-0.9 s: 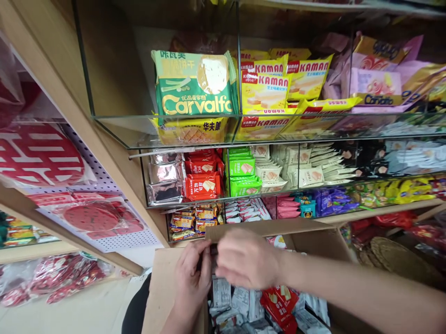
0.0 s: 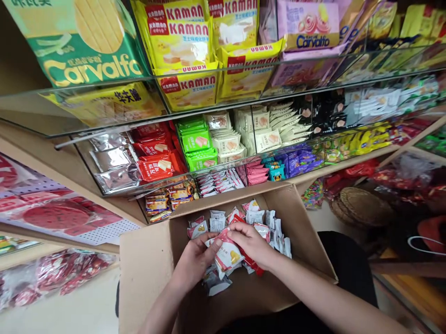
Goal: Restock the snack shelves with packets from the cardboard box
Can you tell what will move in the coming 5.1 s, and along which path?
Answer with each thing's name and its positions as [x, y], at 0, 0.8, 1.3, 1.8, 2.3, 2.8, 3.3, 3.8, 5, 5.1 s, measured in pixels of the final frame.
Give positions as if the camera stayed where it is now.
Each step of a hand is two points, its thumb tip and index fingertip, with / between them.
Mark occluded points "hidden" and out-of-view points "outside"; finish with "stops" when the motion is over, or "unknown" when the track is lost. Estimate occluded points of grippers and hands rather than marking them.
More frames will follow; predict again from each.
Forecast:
white and pink snack packet: [228, 253] hidden hidden [204, 280] stops
red wafer packet: hidden [244, 244] [215, 244] [196, 229] [190, 252] [219, 255] [203, 241] [169, 202] [148, 149] [147, 148]
left hand: [220, 240]/[221, 230] [223, 244]/[221, 236] [213, 242]/[208, 221] [183, 227]/[185, 212] [168, 216]/[167, 211] [164, 230]/[162, 225] [200, 243]/[193, 222] [150, 225]/[143, 210] [165, 227]/[163, 217] [165, 227]/[163, 217]
right hand: [226, 232]/[226, 239] [243, 235]/[241, 226] [222, 243]/[213, 227] [207, 228]/[209, 214] [183, 204]/[180, 206] [221, 256]/[220, 240] [207, 235]/[210, 231] [178, 208]/[176, 199] [158, 152]/[160, 153] [157, 153]/[158, 152]

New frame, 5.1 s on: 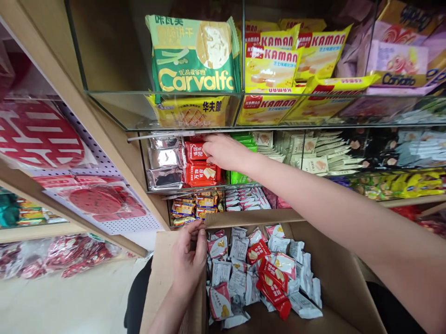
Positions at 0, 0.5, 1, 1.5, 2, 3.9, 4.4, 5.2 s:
red wafer packet: [274, 275] [268, 277] [284, 262] [274, 260] [265, 258] [197, 152] stops
left hand: [204, 233]/[203, 223] [204, 233]/[203, 222] [208, 226]/[202, 216] [271, 259]/[257, 241] [261, 261]/[245, 235] [212, 245]/[219, 239] stops
right hand: [208, 156]/[208, 156] [264, 290]/[256, 281] [289, 276]/[283, 253] [286, 278]/[275, 268] [274, 265]/[271, 250] [208, 140]/[203, 143] [209, 141]/[205, 146] [202, 157]/[195, 142]

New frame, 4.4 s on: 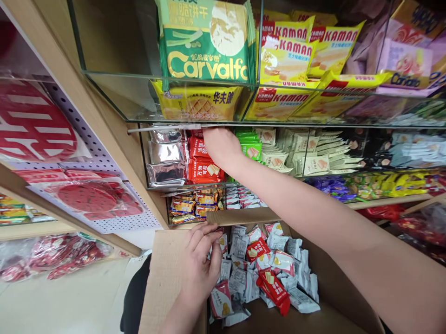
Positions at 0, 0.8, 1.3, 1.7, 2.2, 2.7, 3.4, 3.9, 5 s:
red wafer packet: [201, 148] [200, 149] [199, 154] [198, 155] [202, 155] [201, 158] [202, 154] [207, 156] [207, 156]
red wafer packet: [270, 283] [270, 283] [270, 283] [270, 283] [270, 283] [270, 283] [270, 283] [273, 283] [262, 259]
left hand: [216, 243]/[224, 237] [216, 243]/[223, 236] [216, 242]/[223, 235] [215, 242]/[224, 236] [216, 241]/[224, 236] [217, 240]/[224, 235] [217, 240]/[225, 236] [222, 238]/[228, 234] [270, 263]/[259, 239]
right hand: [214, 136]/[209, 142] [205, 153]/[197, 137] [215, 156]/[197, 138] [212, 154]/[202, 143] [221, 163]/[207, 154] [215, 152]/[211, 156] [217, 147]/[213, 150] [278, 280]/[277, 276] [277, 249]/[271, 241]

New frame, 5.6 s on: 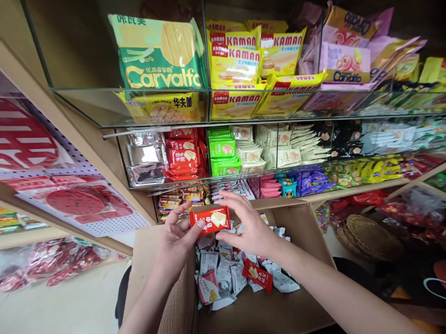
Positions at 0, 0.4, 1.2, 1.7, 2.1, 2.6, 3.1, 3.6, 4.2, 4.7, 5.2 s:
red wafer packet: [210, 220] [189, 188] [182, 158] [181, 160] [185, 157] stops
red wafer packet: [243, 240] [243, 240] [243, 240] [243, 240] [243, 240] [243, 240] [250, 239] [218, 223] [193, 209] [177, 141] [171, 140]
left hand: [205, 221]/[191, 203] [176, 218]/[168, 207] [181, 229]/[179, 218] [182, 228]/[180, 218] [182, 227]/[179, 218] [187, 223]/[183, 213] unknown
right hand: [219, 233]/[217, 206] [197, 196]/[198, 193] [185, 142]/[182, 144] [184, 150]/[179, 148] [215, 275]/[212, 272] [250, 278]/[239, 262] [252, 242]/[247, 243] [239, 229]/[229, 217] [206, 220]/[202, 213] [189, 144]/[188, 144] [177, 136]/[180, 142]

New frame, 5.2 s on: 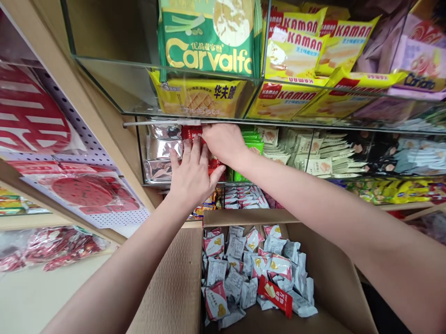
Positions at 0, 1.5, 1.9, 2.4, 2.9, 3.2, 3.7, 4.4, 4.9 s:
red wafer packet: [194, 134] [205, 137] stops
red wafer packet: [275, 296] [275, 296] [275, 296] [275, 296] [267, 288] [266, 282] [264, 267] [255, 271] [249, 251]
left hand: [224, 168]/[209, 143] [199, 154]/[194, 132] [209, 148]/[206, 128] [209, 145]/[201, 136] [200, 147]/[198, 131] [223, 159]/[221, 138] [271, 272]/[254, 247] [261, 266]/[259, 255] [243, 267]/[246, 243]
right hand: [204, 129]/[203, 137] [228, 151]/[214, 142] [258, 206]/[247, 204] [283, 244]/[273, 244] [284, 306]/[272, 298] [283, 306]/[271, 283] [277, 281]/[269, 268] [275, 279]/[274, 279] [261, 247]/[249, 231]

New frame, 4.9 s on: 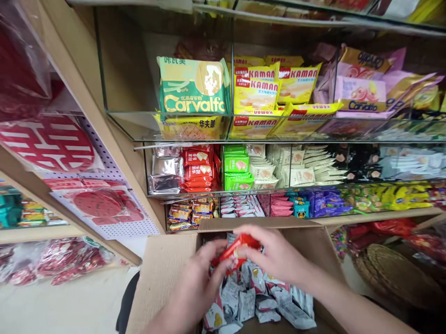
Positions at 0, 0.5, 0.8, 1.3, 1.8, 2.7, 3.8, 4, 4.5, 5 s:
red wafer packet: [236, 251] [198, 167] [199, 167] [198, 165] [202, 163] [200, 165] [199, 153] stops
white and pink snack packet: hidden hidden hidden hidden hidden hidden [252, 298] [243, 289] [248, 275] [272, 269]
left hand: [227, 263]/[231, 243] [193, 185]/[189, 165] [197, 181]/[194, 160] [195, 174]/[195, 159] [195, 173]/[195, 162] [199, 172]/[196, 153] [220, 199]/[217, 185] [231, 269]/[241, 255] [240, 263]/[232, 256] [268, 259]/[262, 253]
right hand: [242, 245]/[233, 232] [205, 167]/[204, 163] [205, 166]/[202, 163] [204, 166]/[197, 157] [204, 158]/[199, 158] [203, 163]/[196, 152] [263, 303]/[257, 284] [238, 300]/[237, 281] [261, 286]/[252, 279] [281, 262]/[279, 276]

